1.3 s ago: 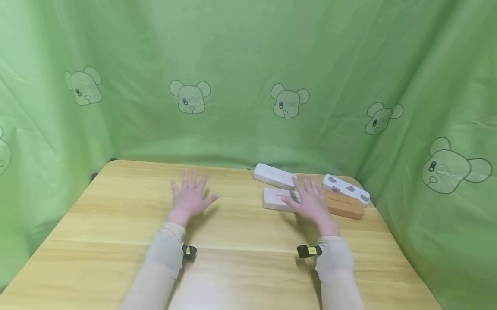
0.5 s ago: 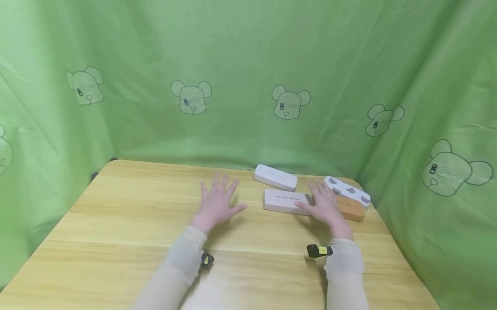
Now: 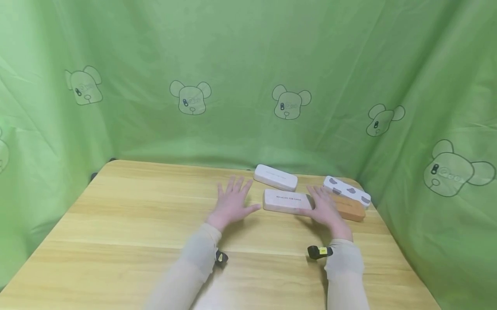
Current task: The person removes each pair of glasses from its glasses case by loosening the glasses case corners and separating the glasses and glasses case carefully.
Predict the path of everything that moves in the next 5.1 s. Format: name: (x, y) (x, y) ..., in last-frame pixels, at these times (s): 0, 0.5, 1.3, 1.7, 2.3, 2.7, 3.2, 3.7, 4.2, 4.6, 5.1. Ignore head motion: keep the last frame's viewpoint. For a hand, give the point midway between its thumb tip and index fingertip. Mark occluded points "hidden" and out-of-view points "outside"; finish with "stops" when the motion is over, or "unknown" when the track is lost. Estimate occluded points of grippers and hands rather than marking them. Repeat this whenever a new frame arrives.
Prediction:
pale pink glasses case: (287, 201) (287, 201) (288, 200) (288, 200) (288, 200) (286, 200) (284, 199) (282, 196) (277, 193) (269, 191) (259, 190)
left hand: (269, 191) (281, 195) (285, 196) (284, 197) (283, 198) (281, 198) (279, 196) (276, 192) (272, 189) (264, 187) (254, 186)
right hand: (313, 197) (312, 200) (312, 200) (312, 201) (312, 201) (310, 201) (309, 199) (307, 196) (303, 192) (296, 190) (287, 191)

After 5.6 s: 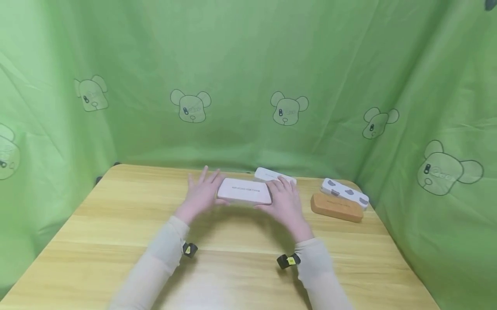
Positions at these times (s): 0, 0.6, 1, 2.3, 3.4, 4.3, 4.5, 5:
pale pink glasses case: (244, 192) (227, 196) (211, 198) (173, 204) (140, 216) (132, 222) stops
left hand: (240, 189) (223, 192) (208, 194) (171, 201) (142, 213) (135, 220) stops
right hand: (272, 194) (256, 197) (242, 199) (207, 205) (176, 216) (167, 222) stops

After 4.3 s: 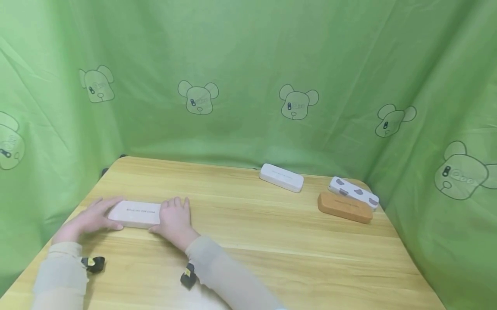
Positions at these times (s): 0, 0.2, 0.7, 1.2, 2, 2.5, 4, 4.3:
right hand: (171, 216) (170, 216) (170, 215) (169, 214) (169, 215) (169, 214) (168, 204) (169, 201)

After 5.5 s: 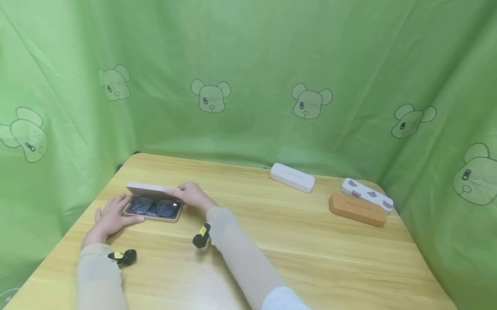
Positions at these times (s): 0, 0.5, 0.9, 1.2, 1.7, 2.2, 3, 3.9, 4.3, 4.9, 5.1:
black-framed glasses: (153, 207) (153, 207) (153, 207) (153, 207) (153, 207) (153, 207) (147, 205) (146, 205) (145, 204) stops
right hand: (184, 196) (183, 194) (178, 182) (168, 186) (163, 200) (165, 202) (168, 201) (168, 201) (168, 200) stops

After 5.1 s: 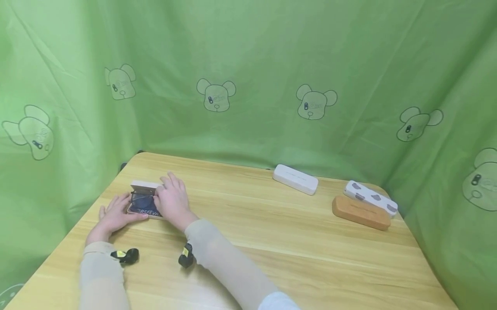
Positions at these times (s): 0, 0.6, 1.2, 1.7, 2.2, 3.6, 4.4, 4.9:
black-framed glasses: (149, 200) (145, 200) (143, 204) (142, 209) (145, 216) (145, 229) (145, 230) (151, 232)
right hand: (170, 196) (166, 195) (165, 199) (165, 204) (167, 210) (168, 224) stops

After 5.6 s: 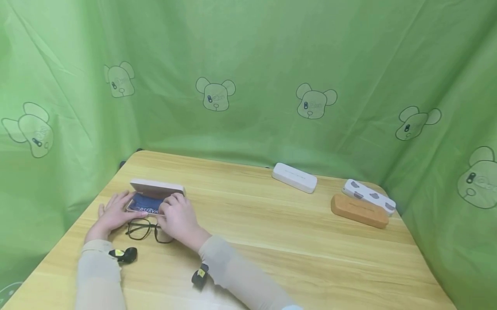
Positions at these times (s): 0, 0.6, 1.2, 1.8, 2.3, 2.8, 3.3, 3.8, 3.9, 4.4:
right hand: (174, 213) (177, 199) (179, 187) (182, 181) (186, 183) (185, 185) (183, 189) (183, 192) (182, 193) (181, 200)

